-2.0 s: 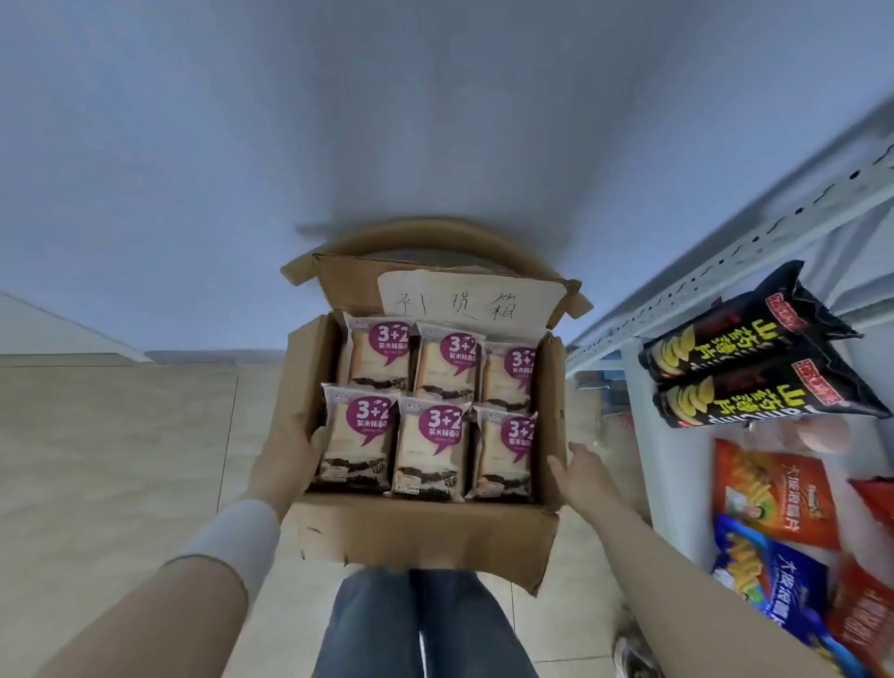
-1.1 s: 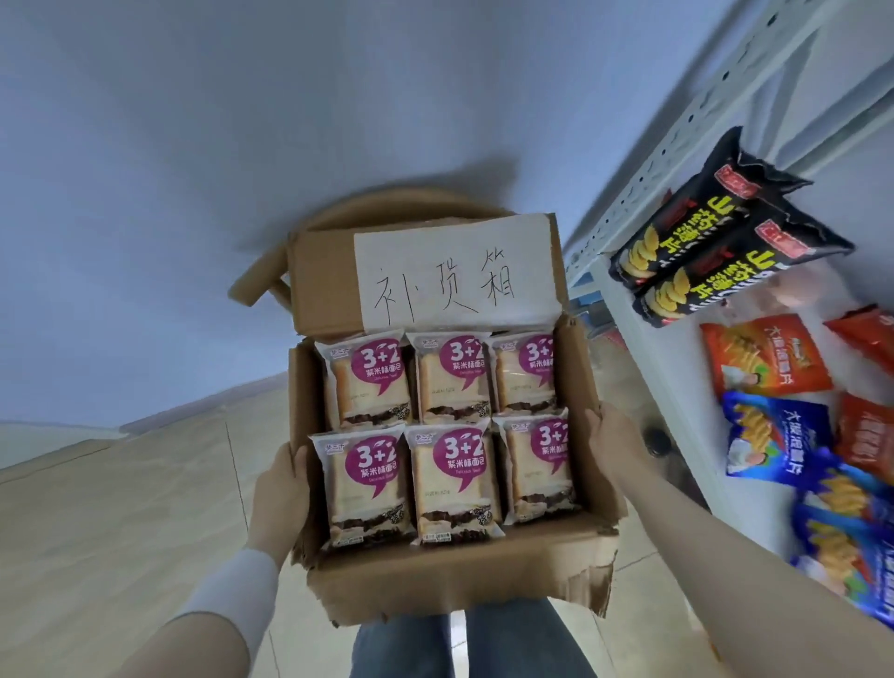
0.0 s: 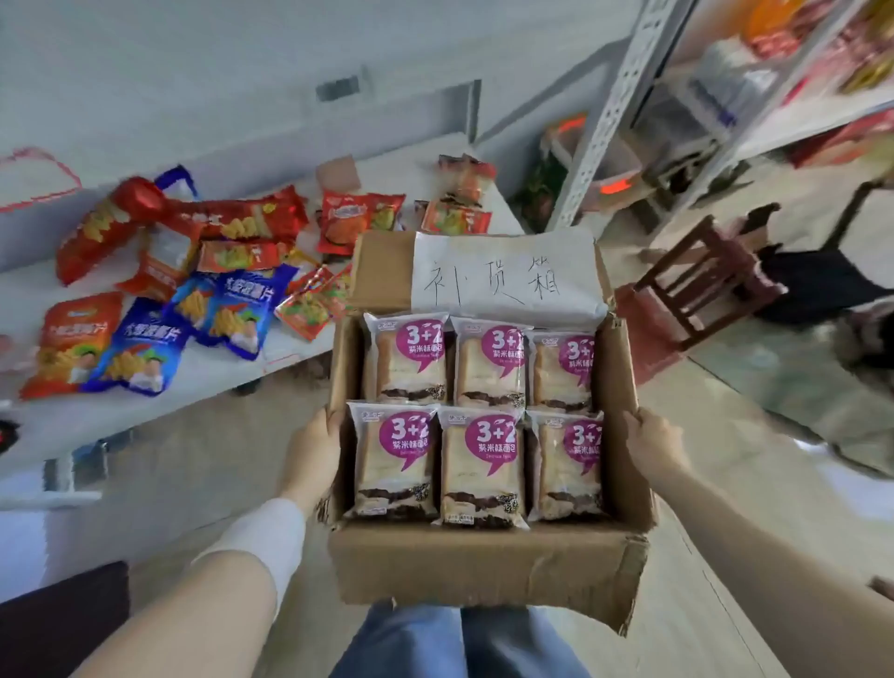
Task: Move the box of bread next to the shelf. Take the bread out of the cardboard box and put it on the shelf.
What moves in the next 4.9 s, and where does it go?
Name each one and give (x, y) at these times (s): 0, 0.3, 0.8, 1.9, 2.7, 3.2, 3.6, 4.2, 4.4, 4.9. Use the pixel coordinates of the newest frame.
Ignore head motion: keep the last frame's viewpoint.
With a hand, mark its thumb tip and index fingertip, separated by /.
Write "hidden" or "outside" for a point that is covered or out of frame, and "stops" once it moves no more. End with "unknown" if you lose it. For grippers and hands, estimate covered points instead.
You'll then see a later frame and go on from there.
cardboard box with handwritten label: (486, 431) (613, 360) (681, 321) (657, 324) stops
purple-label 3+2 bread pack: (394, 461) (527, 351) (616, 288) (612, 292) (623, 289) (659, 57) outside outside outside outside
purple-label 3+2 bread pack: (482, 467) (606, 378) (673, 320) (649, 320) (683, 325) (768, 167) outside outside outside outside
purple-label 3+2 bread pack: (409, 358) (570, 278) (675, 252) (661, 272) stops
purple-label 3+2 bread pack: (489, 363) (648, 301) (729, 282) (697, 299) stops
purple-label 3+2 bread pack: (563, 370) (710, 337) (763, 332) (715, 344) stops
purple-label 3+2 bread pack: (567, 466) (678, 415) (712, 379) (668, 374) stops
left hand: (331, 415)/(338, 426) (499, 284)/(492, 293) (619, 235)/(609, 248) (628, 255)/(619, 248) (635, 287)/(630, 268) (702, 10)/outside outside outside outside outside
right hand: (626, 413)/(623, 422) (761, 396)/(749, 410) (784, 383)/(770, 393) (711, 374)/(715, 392) (662, 337)/(671, 338) (744, 206)/(741, 205) outside outside outside outside

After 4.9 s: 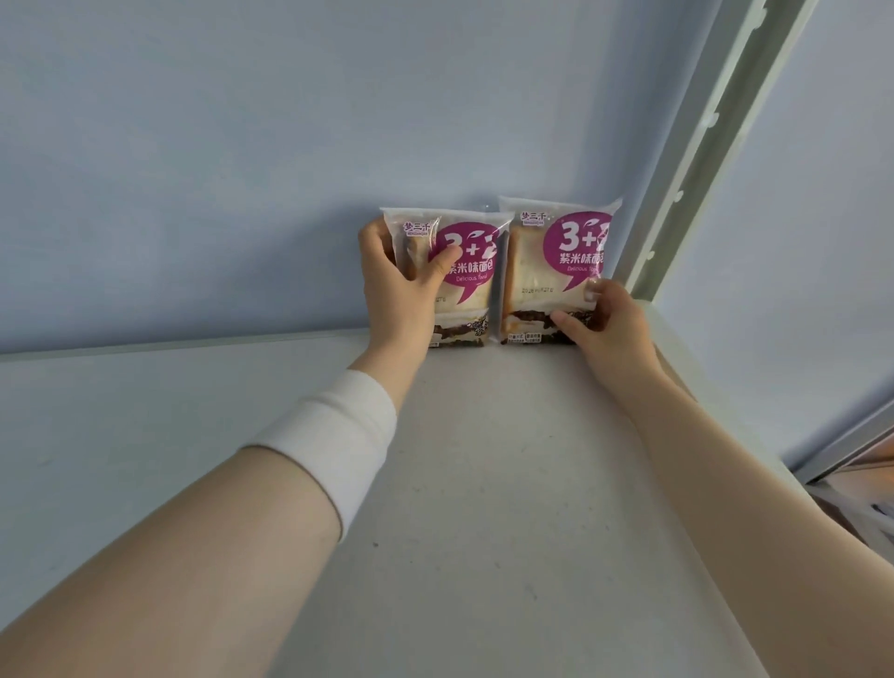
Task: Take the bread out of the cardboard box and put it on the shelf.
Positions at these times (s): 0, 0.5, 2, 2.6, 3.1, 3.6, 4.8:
purple-label 3+2 bread pack: (450, 277) (446, 248) stops
purple-label 3+2 bread pack: (553, 273) (554, 246) stops
purple-label 3+2 bread pack: outside outside outside outside outside hidden (444, 307)
purple-label 3+2 bread pack: outside outside outside outside outside hidden (563, 297)
left hand: (453, 246)/(407, 229) (428, 305)/(370, 240) outside outside outside unknown
right hand: (550, 313)/(572, 287) (544, 364)/(600, 299) outside outside outside unknown

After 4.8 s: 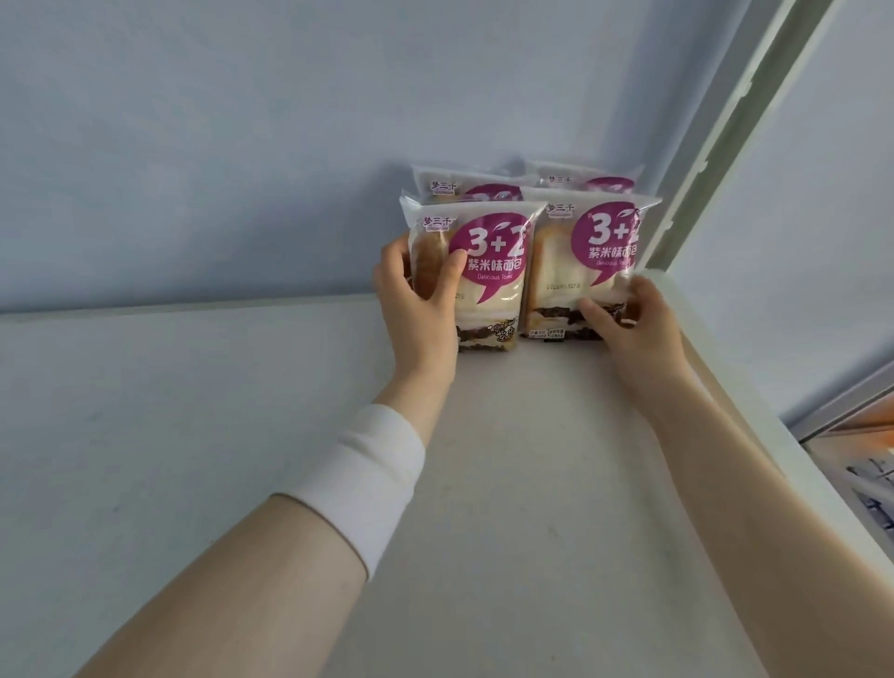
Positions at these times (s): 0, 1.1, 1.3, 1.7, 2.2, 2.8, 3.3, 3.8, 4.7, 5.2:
purple-label 3+2 bread pack: (472, 274) (472, 238) stops
purple-label 3+2 bread pack: (584, 266) (585, 228) stops
purple-label 3+2 bread pack: outside outside outside outside outside outside hidden hidden (474, 313) (474, 301)
purple-label 3+2 bread pack: outside outside outside outside outside outside hidden hidden (596, 303) (593, 299)
left hand: (459, 249)/(425, 239) outside unknown
right hand: (579, 296)/(603, 281) outside unknown

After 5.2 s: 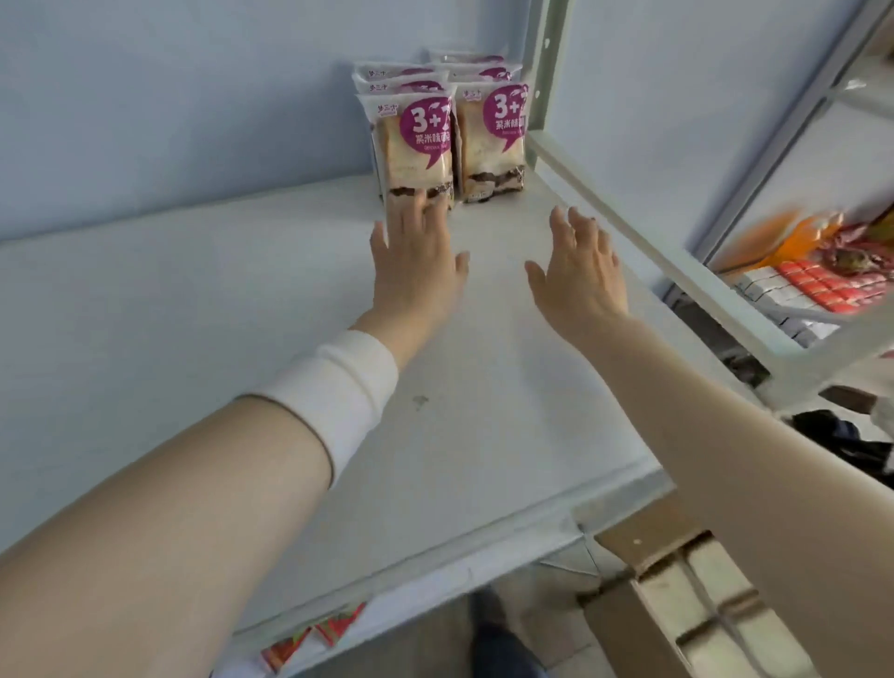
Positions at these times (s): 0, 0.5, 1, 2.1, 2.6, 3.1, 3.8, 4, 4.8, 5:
white bread in clear wrapper: (673, 601) (673, 601) (673, 601) (820, 591) (498, 352) (229, 232) (240, 171) (244, 172) (221, 132) (221, 132)
white bread in clear wrapper: (719, 654) (719, 654) (719, 654) outside (781, 619) (353, 208) (322, 138) (322, 138) (305, 114) (305, 114)
left hand: (461, 245)/(434, 189) (840, 603)/(824, 538) outside/(806, 647) (857, 584)/(839, 562) (550, 390)/(516, 387) (146, 208)/(125, 198) (195, 146)/(164, 138) (200, 146)/(163, 142) (366, 365)/(373, 329) (639, 512)/(635, 459)
right hand: (530, 257)/(562, 203) outside outside outside outside/(801, 630) (351, 235)/(374, 224) (330, 157)/(358, 118) (319, 171)/(360, 127) (475, 376)/(498, 338) (727, 552)/(737, 501)

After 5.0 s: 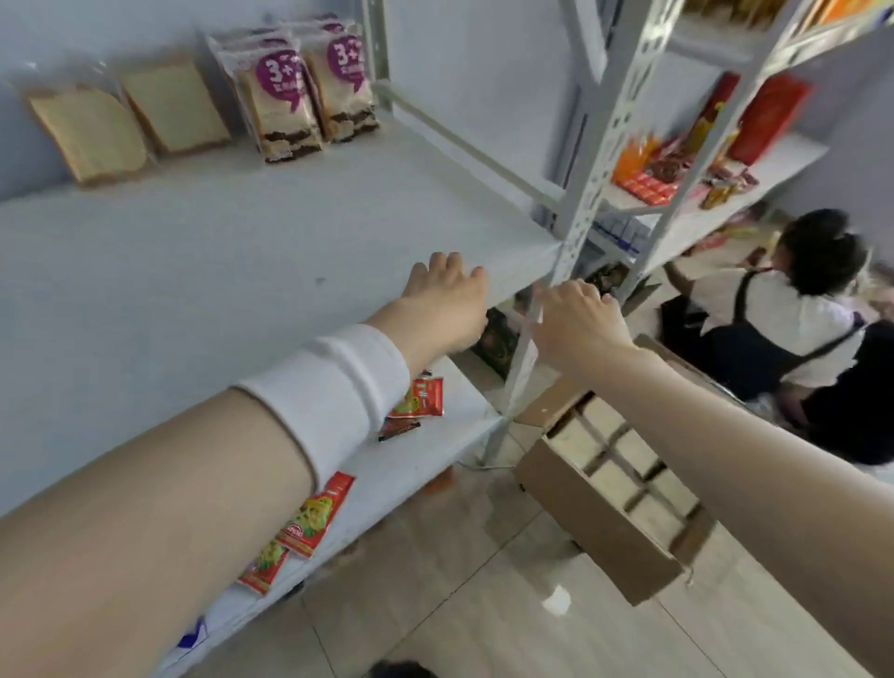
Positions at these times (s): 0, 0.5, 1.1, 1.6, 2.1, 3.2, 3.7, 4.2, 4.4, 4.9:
white bread in clear wrapper: (627, 407) (627, 407) (612, 416) (643, 392) (640, 333) (97, 149) (101, 138) (76, 113) stops
white bread in clear wrapper: (615, 484) (615, 484) (609, 487) (647, 483) (713, 430) (191, 122) (191, 112) (175, 91) stops
left hand: (475, 302)/(472, 277) (651, 446)/(646, 426) (616, 418)/(601, 385) (633, 402)/(631, 386) (643, 317)/(619, 300) (70, 135)/(37, 136) (80, 124)/(22, 124) (201, 216)/(183, 172) (310, 246)/(306, 215) (669, 398)/(657, 374)
right hand: (534, 317)/(542, 293) (739, 512)/(745, 513) (609, 479)/(630, 498) (640, 482)/(658, 497) (729, 446)/(713, 433) (205, 137)/(221, 123) (212, 138)/(227, 90) (259, 207)/(259, 161) (385, 251)/(394, 217) (734, 430)/(736, 418)

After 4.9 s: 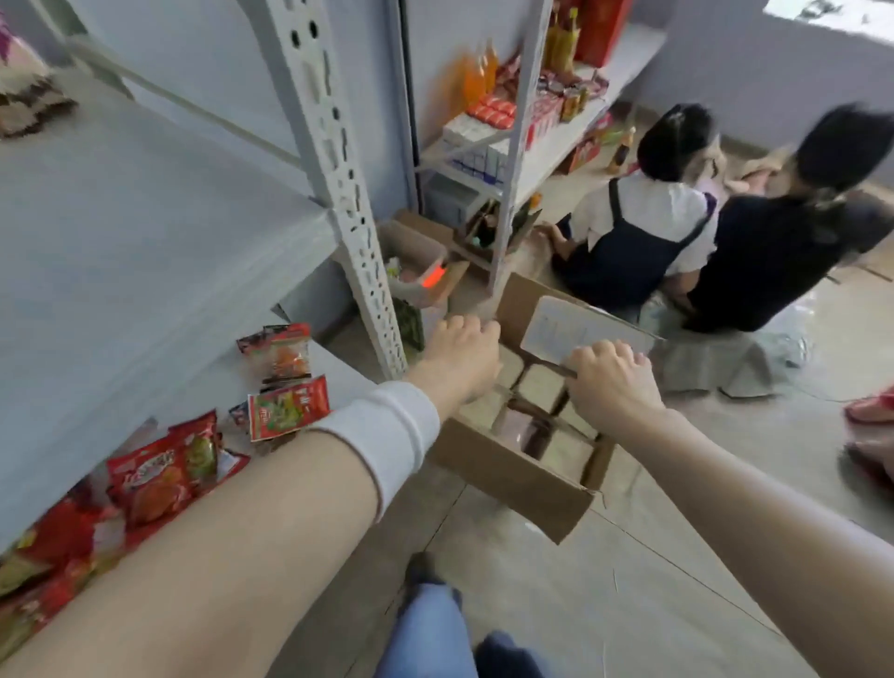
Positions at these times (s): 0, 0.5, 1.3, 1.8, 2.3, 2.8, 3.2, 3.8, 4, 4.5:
white bread in clear wrapper: (506, 366) (506, 366) (505, 352) (431, 314) outside outside outside outside outside hidden
wrapped white bread with green sticker: (482, 410) (482, 410) (530, 416) (524, 377) (111, 301) outside outside outside outside hidden
left hand: (500, 357)/(488, 331) (507, 356)/(498, 341) (506, 354)/(494, 345) (422, 310)/(403, 291) outside outside outside outside outside (503, 374)/(497, 343)
right hand: (573, 371)/(577, 355) (502, 410)/(519, 414) (528, 425)/(540, 427) (530, 393)/(535, 383) (138, 315)/(167, 285) outside outside outside (3, 282)/(8, 221) (581, 398)/(594, 375)

